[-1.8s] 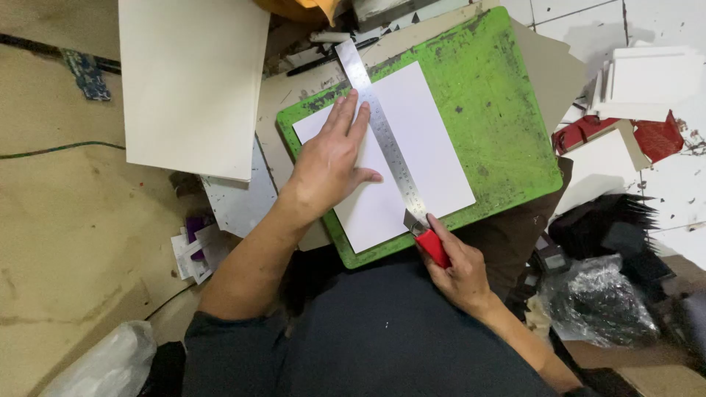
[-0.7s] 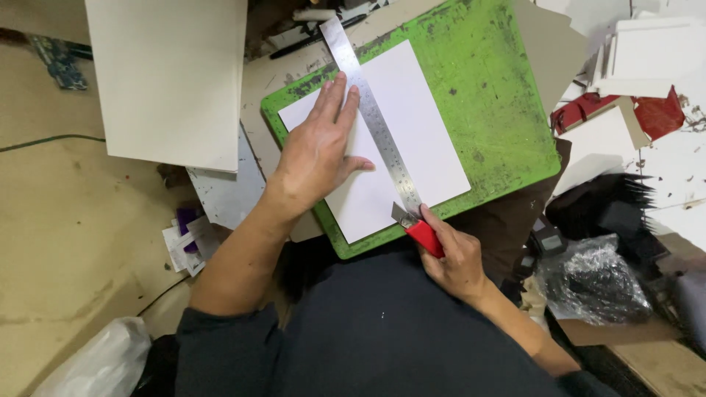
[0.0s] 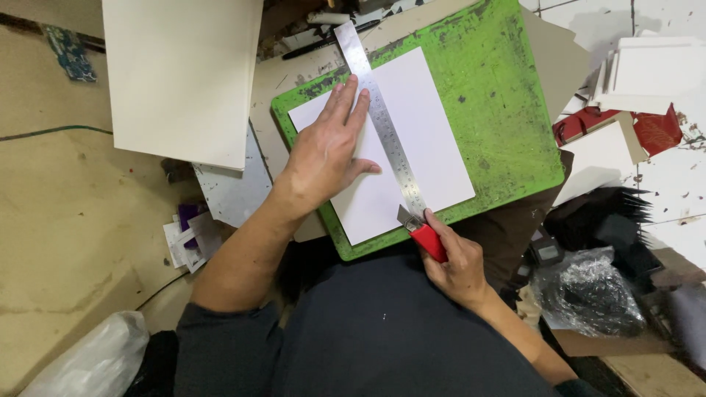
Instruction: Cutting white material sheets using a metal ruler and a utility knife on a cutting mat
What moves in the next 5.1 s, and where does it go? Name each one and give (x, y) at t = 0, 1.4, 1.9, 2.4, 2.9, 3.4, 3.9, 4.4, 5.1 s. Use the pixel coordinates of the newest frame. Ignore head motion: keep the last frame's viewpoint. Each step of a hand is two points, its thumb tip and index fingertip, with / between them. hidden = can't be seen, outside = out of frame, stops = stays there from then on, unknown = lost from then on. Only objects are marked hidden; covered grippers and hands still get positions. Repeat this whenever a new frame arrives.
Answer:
red utility knife: (426, 238) (394, 118) (433, 209) (480, 224) (392, 109) (438, 227) (439, 168) (388, 111) (463, 208)
left hand: (377, 175)/(366, 94) (390, 166)/(372, 101) (408, 182)/(375, 101) (410, 181)/(374, 98) (401, 182)/(372, 102) (407, 180)/(374, 98) (407, 182)/(372, 99) (401, 183)/(370, 101) (406, 180)/(372, 99)
right hand: (422, 246)/(426, 218) (402, 143)/(397, 93) (444, 250)/(435, 204) (487, 271)/(493, 223) (404, 137)/(392, 89) (454, 275)/(443, 220) (452, 214)/(446, 156) (401, 146)/(387, 95) (473, 253)/(474, 201)

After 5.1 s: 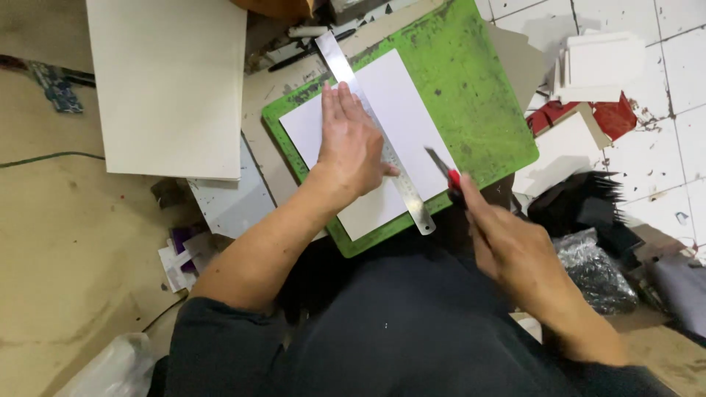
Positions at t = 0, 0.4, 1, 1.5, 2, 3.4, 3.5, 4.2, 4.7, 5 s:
red utility knife: (456, 185) (376, 104) (446, 237) (390, 119) (381, 120) (423, 200) (434, 219) (378, 106) (391, 103) (428, 116)
left hand: (398, 172)/(358, 99) (396, 178)/(358, 103) (399, 175)/(358, 102) (397, 176)/(360, 104) (381, 160)/(367, 108) (396, 177)/(357, 105) (397, 177)/(356, 104) (379, 164)/(356, 109) (378, 165)/(355, 108) (391, 177)/(355, 110)
right hand: (471, 227)/(464, 176) (393, 131)/(373, 88) (467, 279)/(453, 235) (412, 157)/(395, 105) (386, 167)/(381, 109) (443, 239)/(424, 191) (455, 263)/(437, 213) (397, 134)/(377, 92) (409, 127)/(392, 87) (438, 146)/(427, 105)

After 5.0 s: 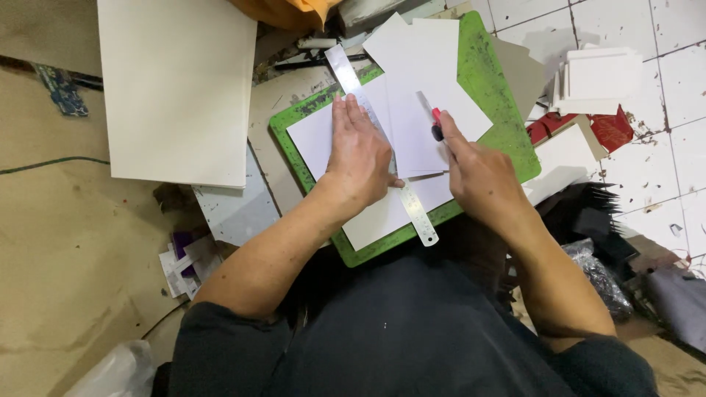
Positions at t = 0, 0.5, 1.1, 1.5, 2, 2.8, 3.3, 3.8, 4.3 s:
red utility knife: (439, 125) (414, 125) (400, 152) (450, 246) (383, 104) (452, 241) (378, 110) (446, 243) (384, 114)
right hand: (449, 154)/(439, 113) (427, 151)/(417, 111) (401, 186)/(402, 142) (471, 294)/(456, 245) (400, 133)/(382, 94) (489, 290)/(456, 235) (397, 141)/(377, 102) (467, 290)/(452, 241) (400, 148)/(387, 100)

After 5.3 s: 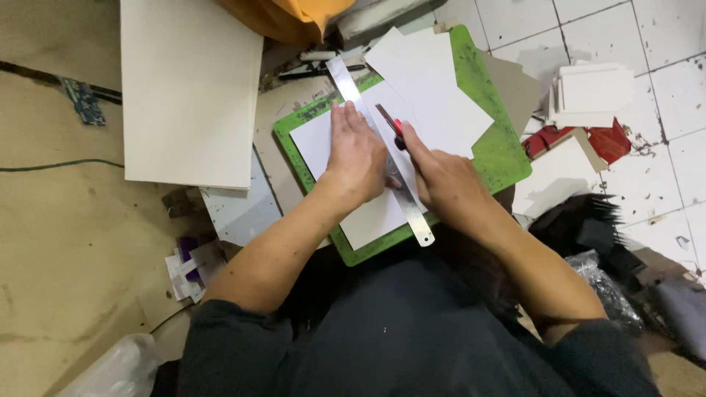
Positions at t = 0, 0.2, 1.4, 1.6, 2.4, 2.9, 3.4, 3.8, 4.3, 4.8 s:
metal ruler: (383, 151) (382, 150) (384, 154) (383, 154) (382, 151) (388, 149) (386, 152) (394, 152) (449, 135) (449, 136)
red utility knife: (399, 135) (379, 108) (413, 112) (429, 99) (637, 165) (647, 231) (520, 221) (488, 216) (516, 192) (466, 141)
small white sheet: (342, 171) (342, 171) (342, 171) (342, 171) (342, 171) (342, 171) (342, 171) (359, 176) (363, 174) (359, 183)
bunch of narrow white strips: (432, 90) (432, 90) (405, 135) (405, 134) (596, 148) (624, 209) hidden hidden hidden hidden
left hand: (397, 188)/(363, 120) (399, 188)/(363, 121) (398, 188)/(361, 122) (397, 188)/(360, 120) (402, 189)/(370, 117) (410, 190)/(379, 115) (356, 171)/(323, 109) (345, 168)/(311, 116) (317, 125)/(314, 120) (310, 127)/(308, 125)
right hand: (418, 165)/(402, 125) (393, 135)/(376, 103) (401, 162)/(423, 134) (404, 152)/(431, 127) (587, 167)/(607, 170) (610, 217)/(622, 229) (490, 235)/(505, 225) (452, 235)/(464, 232) (504, 203)/(524, 199) (398, 207)/(390, 185)

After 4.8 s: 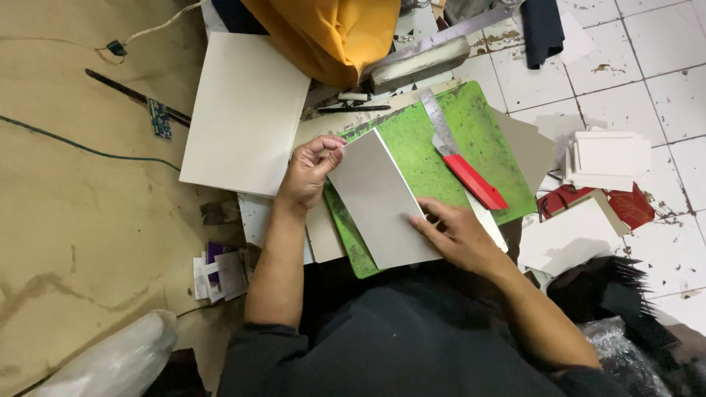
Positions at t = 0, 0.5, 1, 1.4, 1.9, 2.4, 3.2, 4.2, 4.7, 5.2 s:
small white sheet: (378, 201) (383, 205) (381, 216) (373, 206) (384, 202) (381, 213) (394, 218) (420, 177) stops
stack of small white sheets: (381, 201) (390, 202) (397, 202) (449, 169) (685, 151) (603, 156) stops
bunch of large white sheets: (244, 115) (244, 115) (244, 115) (244, 115) (244, 115) (244, 115) (244, 115) (247, 119) (255, 116) (303, 178)
left hand: (342, 147)/(341, 146) (389, 174)/(331, 137) (377, 176)/(328, 133) (381, 171)/(354, 124) (362, 150)/(356, 146) (340, 169)/(326, 158) (340, 184)/(325, 166) (213, 151)/(186, 149) (224, 159)/(200, 164) (263, 226)/(249, 225)
right hand: (410, 218)/(405, 200) (401, 229)/(391, 204) (411, 215)/(399, 204) (515, 183)/(503, 180) outside (584, 180)/(594, 166) (412, 209)/(411, 175) (281, 174)/(288, 164) (284, 163)/(285, 159) (338, 221)/(340, 205)

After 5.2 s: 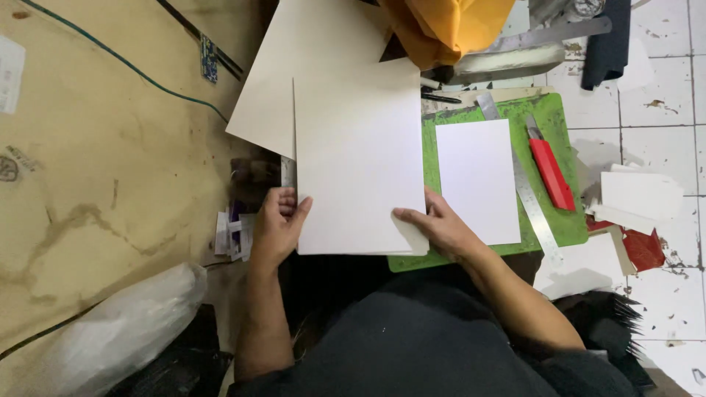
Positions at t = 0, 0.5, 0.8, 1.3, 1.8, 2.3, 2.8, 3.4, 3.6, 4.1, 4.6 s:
bunch of large white sheets: (360, 158) (393, 187) (408, 180) (401, 175) (393, 178) stops
left hand: (310, 199)/(292, 194) (365, 192)/(326, 163) (458, 216)/(400, 164) (474, 215)/(420, 159) (429, 213)/(406, 157) (427, 216)/(412, 155) (424, 218)/(409, 156) (426, 216)/(405, 157) (428, 218)/(405, 156) stops
right hand: (394, 211)/(397, 195) (445, 228)/(431, 210) (485, 219)/(453, 208) (454, 228)/(451, 195) (427, 239)/(437, 186) (422, 239)/(431, 186) (425, 237)/(430, 189) (426, 236)/(432, 188) (427, 232)/(432, 188) (436, 224)/(433, 210) (428, 236)/(433, 212)

